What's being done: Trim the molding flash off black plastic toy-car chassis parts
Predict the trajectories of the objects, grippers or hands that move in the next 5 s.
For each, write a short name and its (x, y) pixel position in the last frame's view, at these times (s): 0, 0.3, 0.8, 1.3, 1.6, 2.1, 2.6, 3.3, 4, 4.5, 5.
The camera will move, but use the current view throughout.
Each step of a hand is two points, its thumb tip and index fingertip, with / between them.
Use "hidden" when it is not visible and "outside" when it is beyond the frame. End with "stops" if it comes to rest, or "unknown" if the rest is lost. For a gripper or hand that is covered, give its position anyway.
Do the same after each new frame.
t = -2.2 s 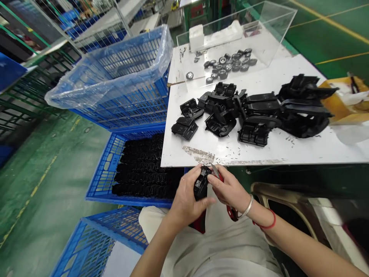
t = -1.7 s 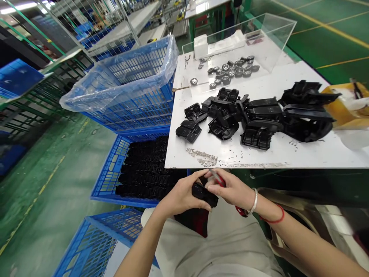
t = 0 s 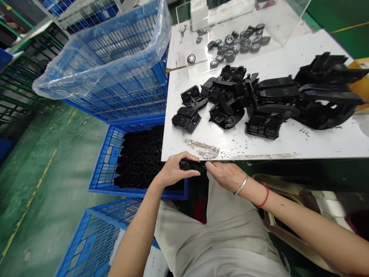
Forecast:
red-handled trimming knife: (208, 166) (208, 166) (206, 166) (213, 169) (211, 168) (210, 167) (214, 147) (212, 105) (243, 193) (231, 169) (223, 164)
black plastic toy-car chassis part: (192, 165) (193, 166) (192, 165) (192, 165) (192, 166) (191, 165) (189, 172) (176, 122) (181, 116) stops
black plastic toy-car chassis part: (194, 98) (194, 98) (194, 98) (194, 98) (194, 98) (194, 98) (194, 98) (199, 105) (214, 168) (202, 166) (203, 166)
left hand: (200, 173)/(197, 162) (200, 174)/(198, 162) (200, 173)/(197, 161) (200, 174)/(197, 162) (199, 173)/(197, 161) (199, 174)/(197, 162) (193, 174)/(192, 163) (169, 136)/(169, 134) (208, 163)/(207, 155) (211, 171)/(207, 157) (212, 173)/(211, 158)
right hand: (217, 168)/(211, 170) (217, 168)/(212, 171) (212, 167)/(209, 170) (214, 173)/(218, 178) (212, 172)/(216, 177) (209, 171)/(215, 175) (207, 150)/(209, 148) (195, 114)/(204, 103) (229, 154)/(220, 177) (232, 171)/(229, 175) (217, 172)/(226, 174)

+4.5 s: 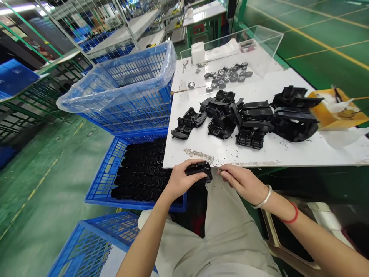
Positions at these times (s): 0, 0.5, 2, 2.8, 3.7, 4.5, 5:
red-handled trimming knife: (222, 171) (216, 169) (215, 173) (219, 177) hidden (226, 195) (215, 174)
black plastic toy-car chassis part: (199, 171) (200, 171) (201, 173) (201, 174) (208, 181) (196, 172) (196, 170)
left hand: (206, 173)/(203, 162) (207, 176)/(206, 163) (206, 179)/(207, 166) (206, 180)/(206, 166) (211, 193)/(208, 169) (204, 180)/(198, 167) (202, 176)/(201, 165)
right hand: (222, 172)/(221, 177) (211, 174)/(220, 178) (211, 178)/(217, 182) (226, 178)/(224, 185) unknown

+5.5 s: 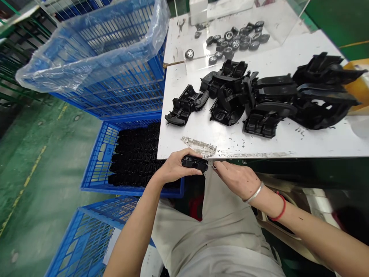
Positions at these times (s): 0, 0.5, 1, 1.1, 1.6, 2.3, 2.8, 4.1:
right hand: (220, 167)/(220, 171) (217, 166)/(214, 169) (218, 168)/(218, 172) (218, 168)/(217, 171) (217, 167)/(216, 170) (216, 168)/(216, 170) (213, 168)/(213, 170) (209, 171)/(218, 174)

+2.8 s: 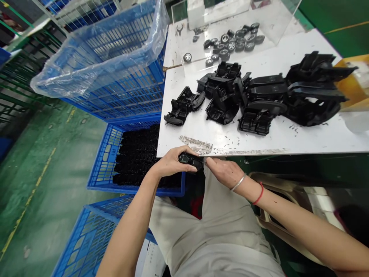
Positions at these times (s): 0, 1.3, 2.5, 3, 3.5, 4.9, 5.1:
red-handled trimming knife: (206, 162) (207, 164) (207, 163) (223, 169) (226, 153) (201, 47) (214, 130)
black plastic toy-car chassis part: (191, 160) (191, 161) (191, 160) (184, 166) (174, 106) (173, 109) (173, 109)
black plastic toy-car chassis part: (191, 99) (191, 99) (191, 99) (191, 99) (191, 99) (169, 66) (183, 131)
left hand: (197, 170)/(196, 156) (197, 171)/(197, 157) (198, 170)/(196, 156) (186, 169)/(185, 155) (168, 116)/(169, 111) (163, 140)/(150, 122) (178, 152)/(162, 131)
right hand: (210, 165)/(210, 167) (205, 167)/(214, 170) (206, 166)/(210, 170) (214, 165)/(213, 171) (217, 152)/(219, 158) (188, 62)/(194, 63) (193, 131)/(200, 130)

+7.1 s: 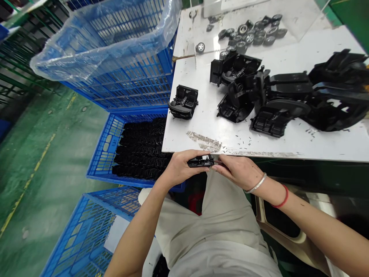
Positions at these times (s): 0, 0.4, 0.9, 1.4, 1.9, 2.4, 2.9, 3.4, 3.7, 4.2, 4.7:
red-handled trimming knife: (218, 161) (218, 161) (218, 161) (218, 161) (217, 161) (221, 165) (219, 163) (227, 165) (230, 170) (235, 168) (236, 174)
black plastic toy-car chassis part: (200, 161) (200, 161) (201, 162) (201, 162) (202, 164) (201, 164) (202, 163) (203, 166) (201, 172) (200, 172) (211, 178)
left hand: (208, 170)/(211, 153) (209, 170)/(211, 153) (209, 170)/(211, 154) (209, 170)/(210, 155) (210, 170)/(211, 157) (209, 171)/(211, 157) (209, 170)/(210, 155) (211, 172)/(211, 157) (209, 177)/(209, 163) (207, 177)/(206, 161) (214, 191)/(209, 161)
right hand: (213, 167)/(222, 169) (214, 167)/(221, 168) (214, 166)/(221, 167) (213, 166)/(221, 167) (214, 168)/(221, 170) (220, 169)/(229, 172) (221, 164)/(226, 170) (217, 167)/(220, 171) (216, 168)/(218, 173) (219, 165)/(220, 169) (217, 163)/(217, 165)

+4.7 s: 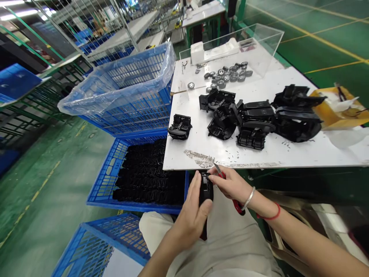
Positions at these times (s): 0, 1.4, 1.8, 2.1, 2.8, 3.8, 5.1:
red-handled trimming knife: (226, 183) (208, 175) stops
black plastic toy-car chassis part: (205, 189) (193, 171) stops
left hand: (209, 200)/(202, 173) (199, 178)/(197, 167) stops
right hand: (209, 175)/(210, 177) (215, 174)/(213, 176) stops

